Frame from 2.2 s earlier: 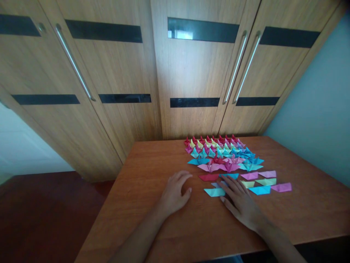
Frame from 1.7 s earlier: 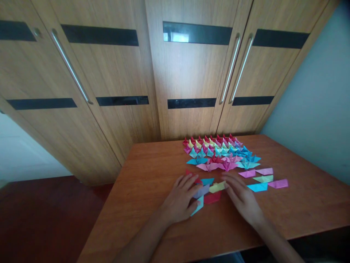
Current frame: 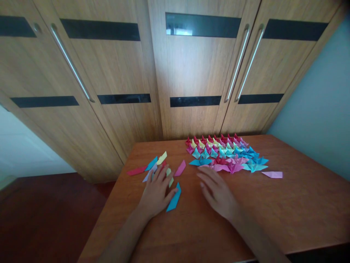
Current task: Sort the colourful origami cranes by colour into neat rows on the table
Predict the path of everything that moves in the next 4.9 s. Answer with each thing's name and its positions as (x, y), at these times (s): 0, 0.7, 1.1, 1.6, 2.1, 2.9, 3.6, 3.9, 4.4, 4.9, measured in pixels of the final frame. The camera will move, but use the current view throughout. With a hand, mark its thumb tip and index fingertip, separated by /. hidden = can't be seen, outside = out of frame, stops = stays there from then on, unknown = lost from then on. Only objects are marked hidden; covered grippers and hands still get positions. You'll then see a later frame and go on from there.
flat blue origami piece: (174, 199) (165, 181) (165, 169) (164, 180) (163, 176) stops
flat green origami piece: (170, 177) (162, 167) (162, 165) (163, 162) (163, 159) hidden hidden hidden hidden hidden
flat light pink origami piece: (273, 175) (263, 188) (188, 183) (168, 159) (169, 158) hidden hidden hidden hidden hidden
bunch of pink, red and blue cranes: (220, 165) (220, 165) (220, 165) (220, 165) (219, 163) (180, 160) (152, 158) (148, 158) stops
bunch of mint and blue cranes: (255, 165) (255, 165) (255, 165) (255, 165) (255, 165) (255, 165) (255, 165) (248, 168) (247, 168) (212, 169)
left hand: (175, 189)/(175, 173) (170, 181)/(166, 168) (168, 166)/(165, 158) (168, 164)/(169, 159) (216, 168)/(207, 152) (173, 157)/(174, 156) (148, 152)/(146, 147) (195, 171)/(196, 159) (245, 190)/(235, 166) (208, 177)/(212, 166)
right hand: (206, 185)/(198, 175) (257, 209)/(251, 192) (185, 214)/(181, 193) (195, 171)/(192, 160) (225, 160)/(229, 153) (187, 153)/(186, 157) (190, 151)/(188, 144) (244, 154)/(247, 147) (248, 162)/(247, 163) (214, 162)/(211, 165)

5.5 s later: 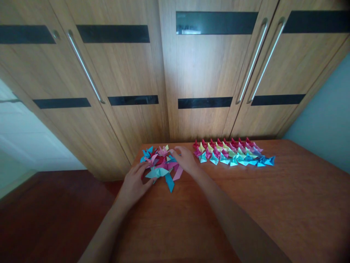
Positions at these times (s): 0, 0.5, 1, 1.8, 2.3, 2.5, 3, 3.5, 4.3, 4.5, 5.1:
bunch of mint and blue cranes: (159, 172) (156, 178) (154, 184) stops
bunch of multicoloured origami: (204, 152) (204, 152) (208, 151) (208, 172) (185, 159) (163, 155) (167, 165) stops
bunch of yellow, green and blue origami: (231, 153) (231, 153) (231, 153) (231, 153) (231, 153) (231, 153) (231, 153) (231, 153) (236, 154) (235, 161) (217, 166)
left hand: (155, 177)/(153, 165) (196, 154)/(194, 142) (213, 146)/(205, 138) (209, 160)/(209, 159) (181, 152)/(182, 150) (157, 150)/(157, 146) (154, 161)/(155, 158) (206, 154)/(202, 141) (234, 147)/(226, 144) (234, 152)/(229, 149) (215, 156)/(215, 152)
right hand: (172, 151)/(172, 150) (216, 162)/(220, 150) (214, 167)/(223, 151) (213, 181)/(214, 163) (189, 167)/(189, 152) (168, 159)/(168, 144) (185, 164)/(179, 153) (242, 161)/(247, 151) (237, 162)/(242, 148) (234, 167)/(238, 154) (218, 172)/(223, 157)

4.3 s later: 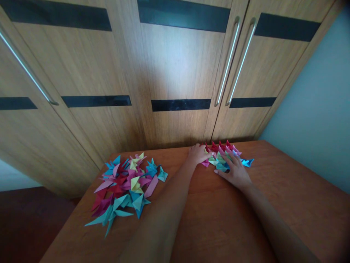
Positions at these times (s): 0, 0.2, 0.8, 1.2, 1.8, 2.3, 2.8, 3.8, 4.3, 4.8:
bunch of yellow, green and blue origami: (217, 161) (215, 168) (196, 178) (151, 163) (135, 186) (143, 180) stops
bunch of red, pink and blue origami: (231, 150) (231, 150) (231, 150) (231, 150) (231, 150) (231, 150) (230, 154) (209, 181) (209, 181) (211, 191)
left hand: (214, 154)/(207, 150) (213, 160)/(209, 156) (192, 167)/(192, 162) (141, 161)/(143, 154) (118, 190)/(122, 177) (158, 206)/(166, 194) (183, 230)/(197, 219) (181, 234)/(195, 220) (183, 236)/(194, 222) (190, 236)/(195, 207)
right hand: (217, 170)/(222, 155) (214, 176)/(218, 160) (195, 185)/(201, 168) (150, 174)/(156, 154) (140, 174)/(140, 163) (222, 162)/(222, 154) (228, 151)/(229, 149) unknown

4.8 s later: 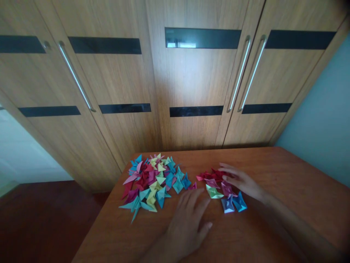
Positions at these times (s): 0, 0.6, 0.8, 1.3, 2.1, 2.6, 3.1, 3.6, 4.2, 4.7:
bunch of red, pink and blue origami: (225, 189) (229, 190) (223, 189) (193, 197) (167, 195) (158, 199) stops
light green origami boat: (214, 192) (218, 192) (214, 190) (194, 246) (194, 246) (192, 236) (179, 228) (162, 217) (165, 226) (165, 226)
left hand: (206, 226)/(211, 201) (225, 210)/(223, 169) (219, 203)/(219, 172) (191, 185)/(198, 174) (161, 212)/(166, 198) (199, 246)/(201, 237) (162, 217)/(173, 208) (171, 224)/(177, 214) (232, 259)/(227, 258) (224, 243)/(220, 246)
right hand: (224, 177)/(218, 170) (238, 212)/(229, 173) (229, 210)/(220, 172) (192, 201)/(196, 175) (182, 177)/(179, 166) (186, 184)/(182, 173) (189, 179)/(184, 170) (183, 173)/(178, 167) (199, 183)/(196, 180) (199, 183)/(196, 180)

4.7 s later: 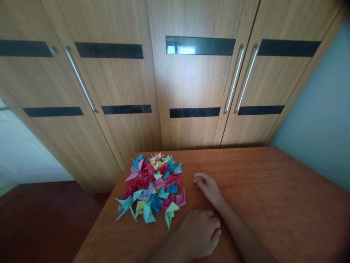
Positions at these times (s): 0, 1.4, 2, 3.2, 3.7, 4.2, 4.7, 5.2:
left hand: (219, 232)/(215, 235) (204, 213)/(205, 213) stops
right hand: (197, 180)/(194, 178) (195, 181)/(192, 185) stops

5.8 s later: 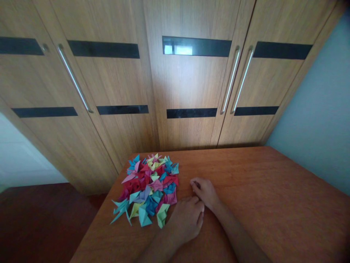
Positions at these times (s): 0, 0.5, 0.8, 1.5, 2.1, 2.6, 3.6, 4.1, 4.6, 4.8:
red origami boat: (170, 180) (173, 179) (174, 180) (187, 180) (191, 183) (189, 157) (190, 153) (190, 153) hidden hidden
left hand: (201, 213)/(202, 215) (169, 181)/(170, 177) (170, 179)/(172, 178) (185, 180)/(186, 178) (186, 186)/(192, 186) (189, 159)/(190, 159) (190, 155)/(191, 156) stops
right hand: (193, 183)/(190, 186) (193, 183)/(190, 186) (194, 183)/(191, 187) (191, 179)/(189, 177) (193, 177)/(191, 180) (195, 174)/(192, 176) (194, 179)/(190, 181) stops

